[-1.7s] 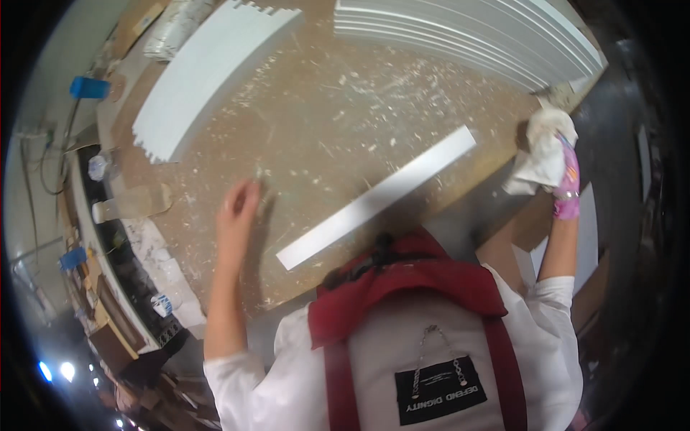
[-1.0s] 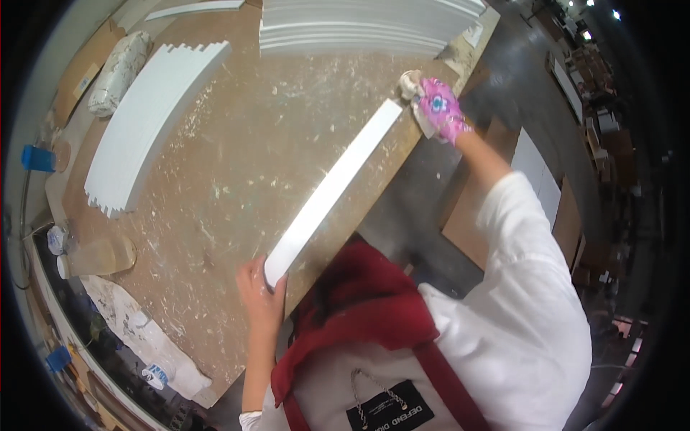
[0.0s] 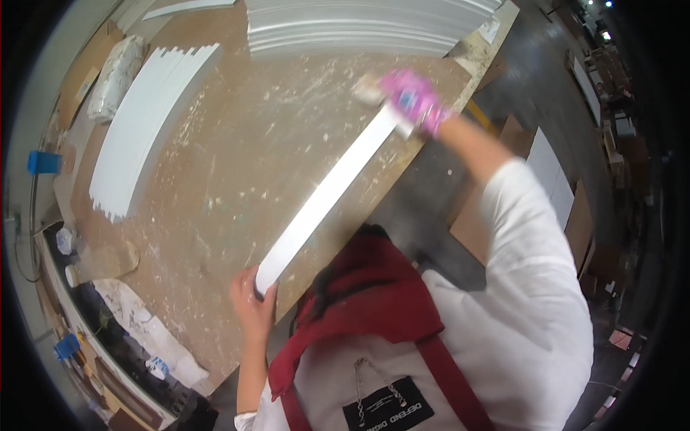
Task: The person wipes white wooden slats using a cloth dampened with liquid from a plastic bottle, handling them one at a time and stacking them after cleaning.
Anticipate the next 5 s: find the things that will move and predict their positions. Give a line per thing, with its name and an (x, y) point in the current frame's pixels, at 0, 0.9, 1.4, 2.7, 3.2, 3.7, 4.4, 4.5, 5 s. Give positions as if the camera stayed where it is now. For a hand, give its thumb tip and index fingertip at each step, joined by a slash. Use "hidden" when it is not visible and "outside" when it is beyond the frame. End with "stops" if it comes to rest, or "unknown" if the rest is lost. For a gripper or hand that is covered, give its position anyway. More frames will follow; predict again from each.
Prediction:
white wooden slat: (323, 195) (309, 209) (309, 211) (286, 205) (288, 201) (282, 204) (289, 207) stops
off-white cloth: (388, 99) (271, 246) (276, 221) (224, 222) (211, 252) (241, 231) (254, 153) (248, 167) (226, 223)
clear plastic bottle with white cap: (103, 264) (103, 264) (103, 264) (103, 264) (103, 264) (103, 264) (103, 264) (103, 264) (139, 249)
left hand: (273, 288)/(256, 270) (268, 282)/(226, 266) (271, 282)/(229, 266) (333, 201)/(302, 174) (332, 201)/(299, 173) (331, 200)/(302, 167) (125, 292)/(112, 296) (114, 281)/(99, 291) (156, 256)/(126, 241)
right hand: (383, 94)/(382, 86) (255, 263)/(260, 259) (271, 236)/(267, 223) (216, 257)/(216, 254) (199, 258)/(198, 254) (231, 260)/(230, 252) (246, 138)/(238, 134) (237, 149)/(230, 146) (252, 225)/(230, 209)

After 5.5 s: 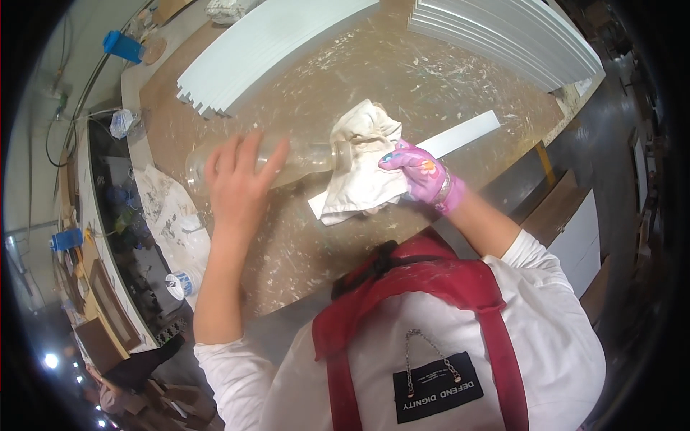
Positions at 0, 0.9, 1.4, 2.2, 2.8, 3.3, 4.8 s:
white wooden slat: (410, 161) (410, 161) (398, 168) (409, 161) (413, 162) (410, 156) (410, 156)
off-white cloth: (362, 162) (364, 165) (358, 119) (314, 178) (380, 159) (426, 150) (468, 119)
clear plastic bottle with white cap: (264, 165) (166, 151) stops
left hand: (254, 174)/(281, 142) (175, 147)/(150, 152) (393, 209)/(390, 182) (402, 204)/(395, 177) (334, 216)/(322, 194) (331, 219)/(321, 199) (335, 216)/(324, 194)
right hand: (385, 164)/(372, 154) (373, 165)/(362, 137) (381, 128)/(359, 98) (305, 181)/(298, 169) (346, 177)/(345, 175) (414, 166)/(410, 162) (440, 137)/(436, 128)

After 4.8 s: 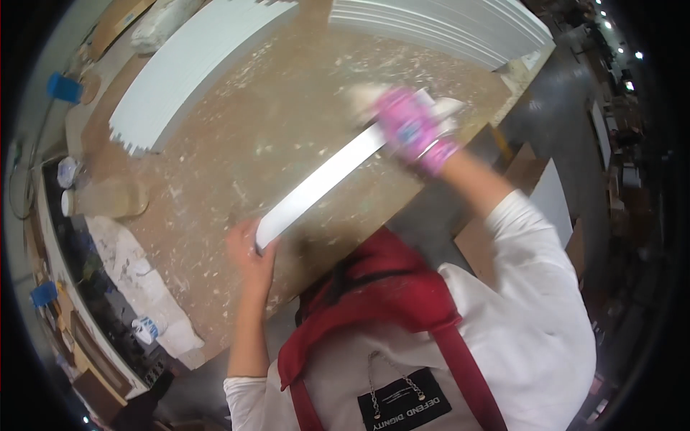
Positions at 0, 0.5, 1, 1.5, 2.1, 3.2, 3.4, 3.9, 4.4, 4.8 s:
white wooden slat: (340, 164) (341, 158) (313, 166) (322, 159) (313, 156) (279, 183) (270, 193) (279, 186) (295, 169) (307, 158)
off-white cloth: (397, 113) (448, 86) (379, 108) (392, 92) (432, 82) (259, 213) (288, 190) (292, 185) (286, 189) (415, 89)
left hand: (273, 241)/(257, 221) (262, 237)/(256, 227) (242, 232)/(263, 244) (238, 235)/(260, 245) (239, 244)/(236, 242) (255, 247)/(215, 226) (257, 244)/(216, 222) (256, 246)/(222, 223) (252, 248)/(237, 232) (246, 256)/(231, 239)
right hand: (368, 138)/(363, 129) (444, 60)/(443, 61) (347, 115)/(353, 110) (375, 96)/(381, 85) (426, 59)/(426, 57) (263, 229)/(262, 220) (277, 227)/(270, 222) (306, 212)/(282, 204) (285, 204)/(279, 193) (397, 75)/(390, 62)

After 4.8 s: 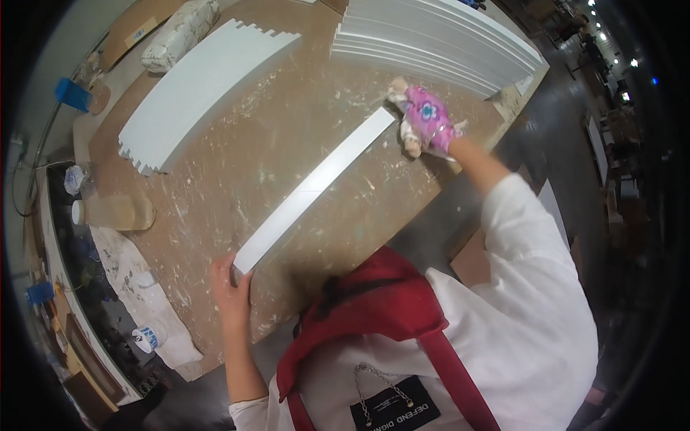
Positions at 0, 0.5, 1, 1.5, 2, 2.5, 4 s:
white wooden slat: (310, 185) (315, 177) (310, 184) (313, 181) (314, 177) (323, 174) (326, 193)
off-white cloth: (414, 122) (420, 122) (383, 123) (374, 135) (431, 124) (415, 130) (299, 228)
left hand: (248, 274)/(234, 257) (278, 241)/(256, 213) (316, 203)/(306, 177) (316, 203)/(307, 177) (272, 257)/(254, 235) (280, 267)/(266, 251) (264, 282)/(251, 276)
right hand: (398, 108)/(392, 95) (416, 106)/(417, 101) (364, 101)/(370, 113) (361, 111)/(368, 117) (426, 96)/(424, 100) (414, 106)/(412, 111) (288, 245)/(280, 238)

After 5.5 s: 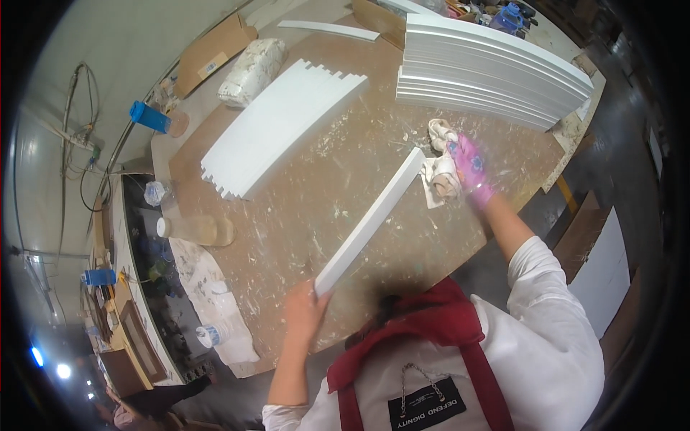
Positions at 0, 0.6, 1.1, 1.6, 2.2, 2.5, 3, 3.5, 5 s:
white wooden slat: (367, 225) (311, 132) stops
white wooden slat: (510, 38) (510, 38) (530, 48) (520, 88) (435, 214) (433, 217) (417, 227) (431, 221) (429, 216)
off-white cloth: (442, 164) (434, 170) (453, 180) (506, 218) (411, 229) (526, 161) (491, 179) (456, 212) (509, 169)
left hand: (327, 293)/(317, 287) (274, 182)/(264, 179) (396, 51)/(391, 10) (358, 128)/(346, 99) (355, 277)/(344, 263) (359, 277)/(346, 260) (355, 280)/(339, 256) (358, 277)/(333, 251) (350, 282)/(335, 256)
right hand: (448, 143)/(444, 139) (442, 150)/(443, 148) (463, 152)/(452, 150) (518, 205)/(510, 196) (420, 225)/(417, 209) (515, 142)/(511, 147) (497, 168)/(495, 161) (433, 212)/(429, 202) (500, 158)/(500, 155)

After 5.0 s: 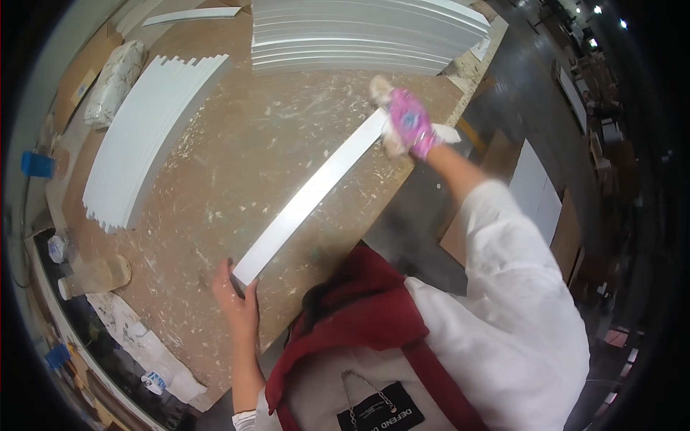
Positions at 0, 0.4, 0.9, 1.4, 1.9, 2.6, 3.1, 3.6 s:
white wooden slat: (310, 192) (288, 203) (293, 229) (288, 223) (284, 217) (263, 214) (265, 214) (278, 204)
off-white cloth: (399, 120) (376, 104) (231, 244) (224, 262) (214, 257) (295, 156) (236, 270) (242, 262)
left hand: (252, 284)/(225, 261) (267, 260)/(249, 234) (351, 197)/(338, 178) (365, 180)/(354, 164) (341, 218)/(327, 186) (213, 271)/(213, 265) (225, 281)/(216, 274) (225, 282)/(216, 277)
right hand: (386, 110)/(385, 107) (357, 81)/(354, 82) (235, 281)/(230, 285) (220, 287)/(211, 284) (194, 260)/(180, 249) (286, 137)/(287, 136) (232, 277)/(222, 274) (229, 276)/(218, 271)

